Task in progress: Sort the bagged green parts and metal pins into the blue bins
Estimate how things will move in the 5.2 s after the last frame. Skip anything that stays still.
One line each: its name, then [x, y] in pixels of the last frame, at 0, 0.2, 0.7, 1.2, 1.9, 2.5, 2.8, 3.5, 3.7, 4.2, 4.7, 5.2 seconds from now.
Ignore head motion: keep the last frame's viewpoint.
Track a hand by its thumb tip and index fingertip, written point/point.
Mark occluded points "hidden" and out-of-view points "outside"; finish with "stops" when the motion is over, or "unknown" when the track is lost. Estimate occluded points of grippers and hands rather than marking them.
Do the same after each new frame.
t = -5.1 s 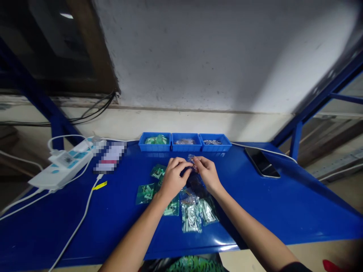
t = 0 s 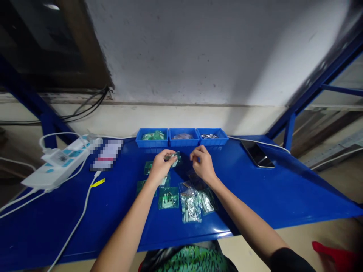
bag of green parts: [175, 159] [176, 155] [186, 151] [182, 155] [185, 154] [187, 155] [182, 154] [162, 135] [164, 135] hidden hidden hidden
clear bag of metal pins: hidden hidden hidden hidden hidden hidden hidden [191, 175] [191, 175] [191, 175] [183, 156] [183, 152]
left hand: [176, 157]/[176, 153] [176, 155]/[177, 154] [184, 156]/[184, 157] [177, 154]/[178, 151] [180, 152]/[184, 157] [185, 163]/[192, 158] [177, 151]/[181, 153] [164, 137]/[162, 134] [167, 135]/[163, 129] [180, 165]/[177, 158] [185, 162]/[181, 157] [176, 151]/[177, 155]
right hand: [194, 157]/[189, 159] [187, 157]/[186, 155] [190, 152]/[191, 151] [192, 159]/[185, 156] [187, 155]/[182, 152] [190, 150]/[185, 157] [188, 157]/[179, 151] [195, 151]/[191, 146] [195, 151]/[193, 150] [192, 154]/[189, 153] [188, 152]/[184, 155] [190, 154]/[188, 154]

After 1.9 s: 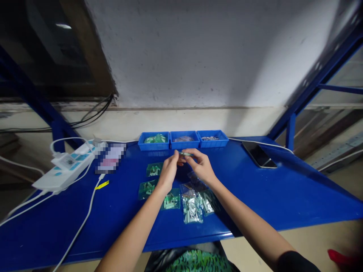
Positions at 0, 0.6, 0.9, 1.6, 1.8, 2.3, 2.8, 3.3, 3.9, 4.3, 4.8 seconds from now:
bag of green parts: [185, 155] [187, 156] [182, 155] [163, 138] [165, 137] hidden hidden hidden hidden hidden hidden
clear bag of metal pins: hidden hidden hidden [193, 177] [193, 177] [193, 177] [184, 158] [184, 153] [184, 159] [180, 160] [184, 158]
left hand: [180, 153]/[185, 158] [186, 164]/[192, 160] [178, 153]/[182, 155] [166, 140]/[164, 137] [168, 138]/[164, 132] [181, 166]/[178, 160] [186, 163]/[182, 159] [176, 153]/[178, 157] [178, 161]/[181, 159] [177, 158]/[179, 167] [182, 164]/[183, 163]
right hand: [187, 156]/[183, 153] [191, 151]/[185, 158] [189, 159]/[180, 153] [196, 153]/[192, 148] [196, 153]/[193, 152] [193, 155]/[190, 155] [189, 153]/[185, 156] [190, 155]/[189, 155] [187, 154]/[183, 161] [185, 160]/[180, 160] [186, 156]/[182, 163]

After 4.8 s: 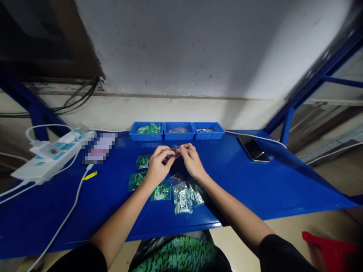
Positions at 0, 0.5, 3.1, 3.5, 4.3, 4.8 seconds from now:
bag of green parts: [183, 199] [183, 199] [183, 199] [183, 200] [178, 160] [179, 151]
right hand: [179, 148]/[174, 155] [183, 156]/[173, 152] [201, 139]/[198, 142] [196, 142]/[194, 144] [181, 149]/[181, 153] [185, 153]/[182, 150]

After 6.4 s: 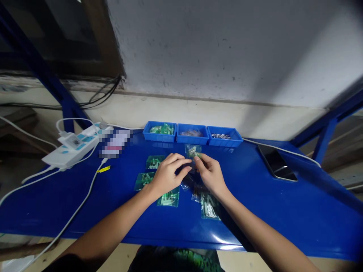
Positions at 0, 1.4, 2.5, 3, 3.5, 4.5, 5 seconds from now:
bag of green parts: [193, 152] [169, 128] hidden hidden hidden hidden hidden
clear bag of metal pins: hidden [192, 167] [191, 159] [191, 159] [190, 161] [186, 159] [191, 158]
left hand: [188, 165]/[192, 162] [171, 128]/[172, 122] [186, 161]/[186, 166] [185, 162]/[186, 156] [183, 156]/[186, 162] [183, 157]/[184, 163] [189, 166]/[190, 167]
right hand: [195, 157]/[190, 160] [198, 158]/[193, 156] [192, 160]/[193, 160] [196, 157]/[197, 158] [196, 165]/[192, 165] [194, 166]/[189, 165] [193, 159]/[191, 163]

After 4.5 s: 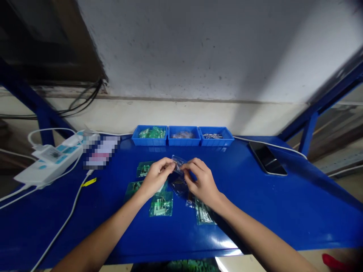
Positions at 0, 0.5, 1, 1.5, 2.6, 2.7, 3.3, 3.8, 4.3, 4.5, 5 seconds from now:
bag of green parts: [144, 169] [144, 169] [144, 169] [144, 169] [144, 169] [144, 169] [173, 164] [187, 161] [179, 162] [186, 163] [175, 163]
left hand: [174, 162]/[176, 168] [181, 171]/[182, 173] [176, 165]/[177, 168] [180, 169]/[182, 172] unknown
right hand: [186, 171]/[180, 170] [184, 165]/[183, 168] [189, 170]/[181, 167] [187, 163]/[184, 165] [183, 171]/[180, 166] [183, 171]/[180, 166] [187, 161]/[179, 161] [192, 161]/[192, 160] [184, 167]/[181, 170] [187, 161]/[184, 169] [187, 177]/[171, 165]

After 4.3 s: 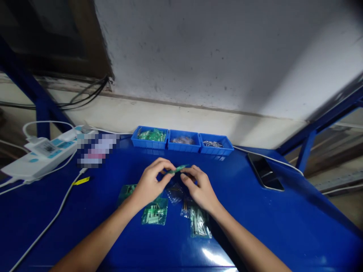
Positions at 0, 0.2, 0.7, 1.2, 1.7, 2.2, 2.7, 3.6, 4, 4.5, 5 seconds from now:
bag of green parts: [178, 169] [185, 170] [174, 170] [184, 170] [188, 165] [187, 164] [174, 173] [185, 164] [224, 152] [204, 180] [182, 161]
bag of green parts: [127, 194] [127, 194] [127, 194] [127, 194] [127, 194] [127, 194] [127, 194] [127, 194] [127, 194] [146, 194] hidden
bag of green parts: [155, 212] [155, 212] [155, 212] [155, 212] [155, 212] [155, 212] [155, 212] [155, 212] [155, 212] [165, 220] [166, 207]
bag of green parts: [156, 193] [156, 193] [156, 193] [156, 193] [156, 193] [156, 193] [156, 193] [156, 193] [156, 193] [168, 192] hidden
bag of green parts: [200, 222] [200, 222] [200, 222] [200, 222] [200, 222] [200, 222] [200, 222] [200, 222] [200, 222] [200, 222] [188, 197]
left hand: [173, 173]/[175, 171] [180, 184]/[185, 181] [173, 166]/[173, 169] [177, 182]/[187, 175] [141, 129]/[138, 127] [185, 140]/[184, 134] [162, 163]/[167, 168] [168, 169]/[171, 169] [139, 148]/[150, 153] [174, 239]/[180, 194] [190, 194]/[189, 175]
right hand: [182, 174]/[179, 176] [186, 168]/[182, 176] [184, 185]/[170, 171] [187, 167]/[186, 177] [192, 165]/[187, 168] [194, 166]/[188, 163] [184, 179]/[175, 170] [191, 167]/[189, 166] [228, 158]/[226, 156] [213, 181]/[208, 183] [189, 158]/[187, 161]

